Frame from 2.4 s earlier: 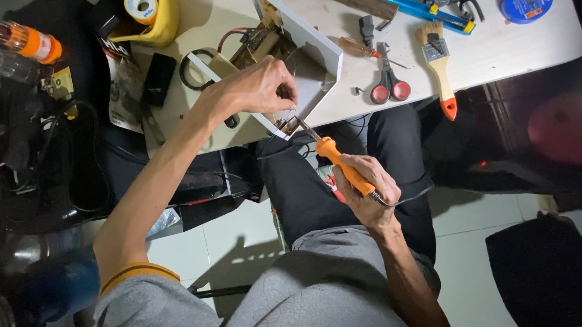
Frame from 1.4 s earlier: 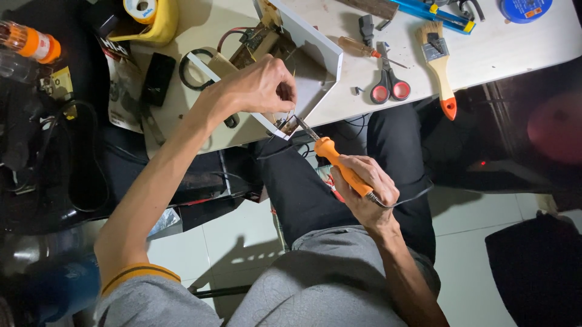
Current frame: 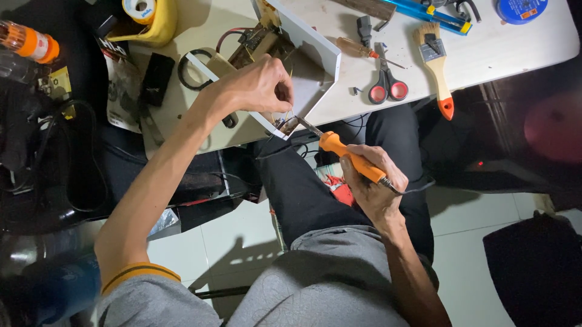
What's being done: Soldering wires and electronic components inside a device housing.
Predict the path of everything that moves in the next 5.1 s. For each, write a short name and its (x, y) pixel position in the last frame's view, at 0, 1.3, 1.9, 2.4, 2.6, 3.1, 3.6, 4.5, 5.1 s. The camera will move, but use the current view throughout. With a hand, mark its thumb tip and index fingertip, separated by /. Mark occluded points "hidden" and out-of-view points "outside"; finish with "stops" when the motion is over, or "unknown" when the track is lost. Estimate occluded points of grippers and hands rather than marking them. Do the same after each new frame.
orange soldering iron: (343, 152) (344, 150) (343, 147) (342, 150) (339, 150) (341, 138) (345, 109) (345, 97) (338, 96)
right hand: (346, 157)/(351, 150) (348, 152)/(353, 147) (345, 149)/(350, 144) (347, 151)/(351, 147) (342, 150)/(348, 147) (346, 137)/(350, 131) (353, 100)/(363, 100) (354, 82)/(358, 90) (347, 81)/(349, 108)

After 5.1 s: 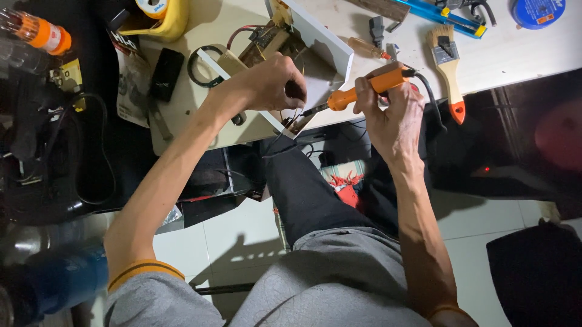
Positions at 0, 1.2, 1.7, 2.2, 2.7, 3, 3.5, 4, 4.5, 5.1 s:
orange soldering iron: (352, 94) (351, 96) (358, 99) (355, 98) (351, 98) (347, 109) (355, 120) (365, 121) (364, 129) (361, 129)
left hand: (300, 105)/(301, 109) (300, 105)/(302, 107) (302, 105)/(301, 108) (302, 104)/(298, 109) (307, 108)/(300, 107) (314, 107)/(299, 111) (297, 103)/(303, 103) (301, 105)/(302, 103) stops
right hand: (362, 80)/(362, 107) (360, 81)/(361, 105) (367, 85)/(376, 93) (366, 84)/(368, 98) (359, 88)/(361, 91) (353, 104)/(359, 97) (364, 115)/(369, 110) (381, 116)/(386, 112) (379, 125)/(382, 122) (375, 126)/(377, 125)

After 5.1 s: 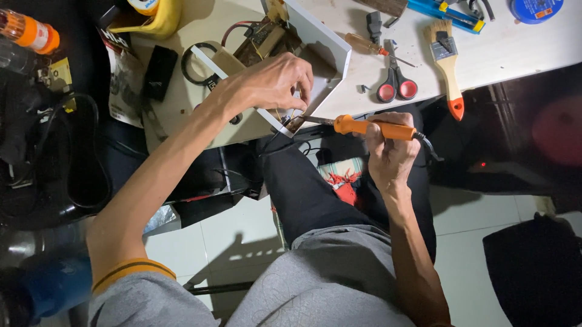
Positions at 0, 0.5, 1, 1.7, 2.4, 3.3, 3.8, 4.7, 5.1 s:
orange soldering iron: (359, 127) (362, 127) (360, 125) (370, 120) (357, 118) (361, 120) (362, 119) (356, 116) (357, 117)
right hand: (374, 124)/(375, 123) (379, 124)/(379, 121) (375, 122)/(378, 122) (390, 113)/(390, 115) (377, 113)/(380, 113) (379, 113)/(384, 113) (381, 113)/(385, 112) (374, 109)/(383, 104) (374, 110)/(383, 101)

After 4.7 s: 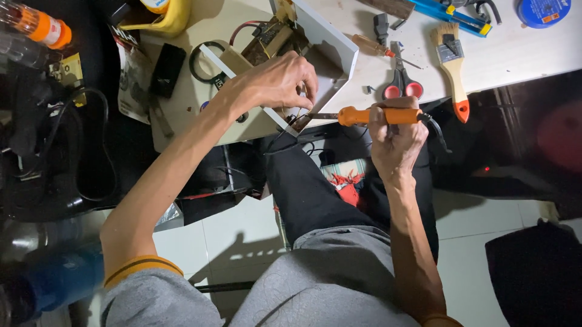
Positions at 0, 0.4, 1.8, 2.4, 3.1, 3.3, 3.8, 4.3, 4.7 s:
orange soldering iron: (363, 116) (364, 118) (362, 117) (363, 118) (358, 115) (360, 115) (357, 115) (361, 129) (356, 125)
right hand: (380, 109)/(389, 105) (381, 110)/(390, 102) (378, 110)/(387, 108) (377, 109)/(388, 101) (370, 108)/(391, 92) (373, 108)/(384, 101) (368, 107)/(380, 101) (375, 123)/(379, 119) (368, 121)/(373, 116)

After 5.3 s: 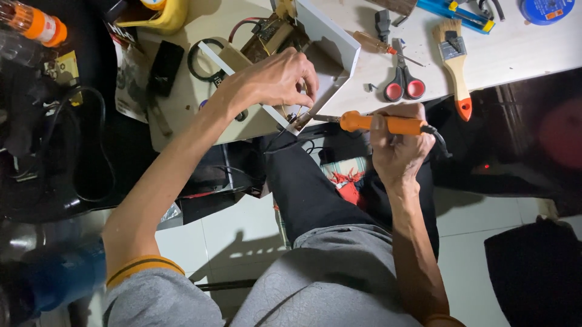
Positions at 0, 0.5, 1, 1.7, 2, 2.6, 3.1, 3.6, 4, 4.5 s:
orange soldering iron: (366, 123) (367, 122) (358, 136) (358, 143) (357, 143) (354, 154) (354, 149) (353, 149) (360, 150) (358, 151)
right hand: (380, 113)/(390, 110) (380, 116)/(386, 116) (364, 134)/(370, 131) (365, 142)/(368, 141) (365, 142)/(369, 142) (354, 155)/(361, 155) (357, 151)/(362, 149) (354, 154)/(361, 150) (361, 153)/(367, 151) (360, 151)/(365, 152)

